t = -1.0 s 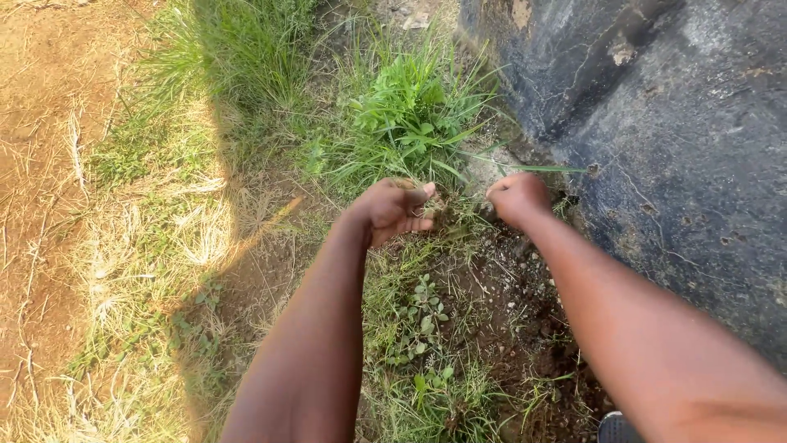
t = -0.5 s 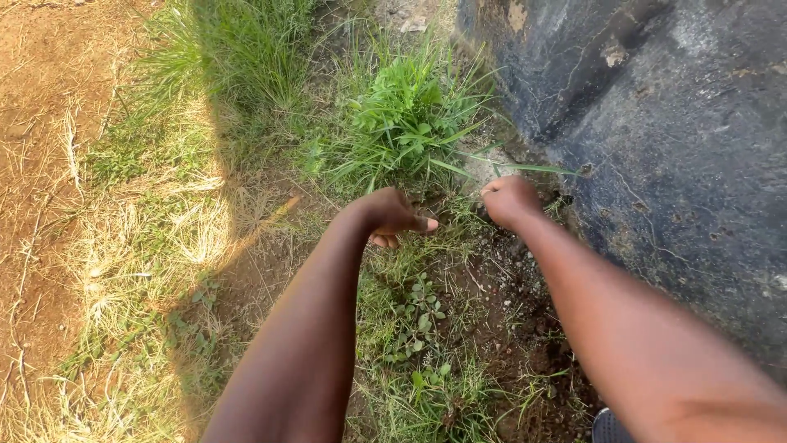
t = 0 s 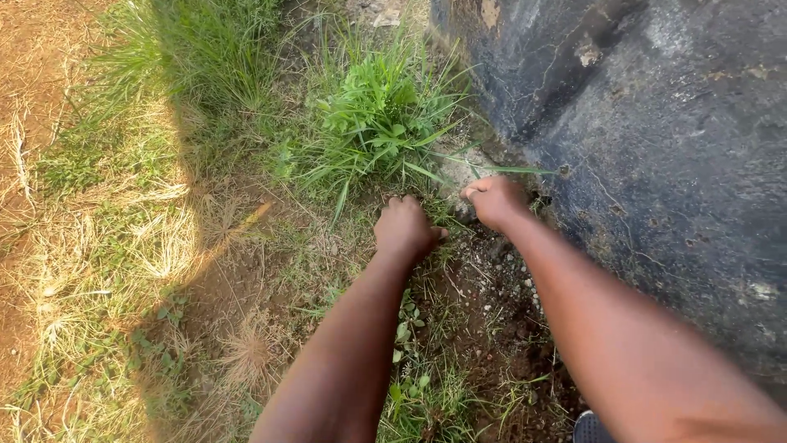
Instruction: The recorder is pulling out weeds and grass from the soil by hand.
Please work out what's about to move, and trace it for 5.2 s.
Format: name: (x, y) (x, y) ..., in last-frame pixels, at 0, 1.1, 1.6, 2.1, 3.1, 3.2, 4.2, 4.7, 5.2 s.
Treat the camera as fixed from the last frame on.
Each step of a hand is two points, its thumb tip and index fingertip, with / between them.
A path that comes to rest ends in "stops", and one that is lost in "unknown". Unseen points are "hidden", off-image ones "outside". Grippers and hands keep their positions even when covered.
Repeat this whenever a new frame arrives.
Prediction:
grass clump with soil: (435, 219) (442, 219) (412, 217) (382, 286) (401, 253) stops
thin green grass tuft: hidden hidden hidden hidden (348, 172) (349, 171) (376, 182) (376, 216) hidden
left hand: (448, 237)/(409, 209) (444, 222)/(433, 216) (387, 199)/(391, 199) (385, 238)/(381, 238) (385, 184)/(348, 173) (377, 184)/(352, 172) (388, 185)/(382, 188) (386, 190)/(374, 201) (378, 179)/(366, 171)
right hand: (467, 194)/(464, 193) (468, 194)/(464, 196) (465, 192)/(466, 193) (454, 202)/(462, 200) (442, 185)/(458, 192) (440, 185)/(457, 195) (443, 187)/(460, 187) (464, 180)/(479, 187) (466, 158)/(464, 156)

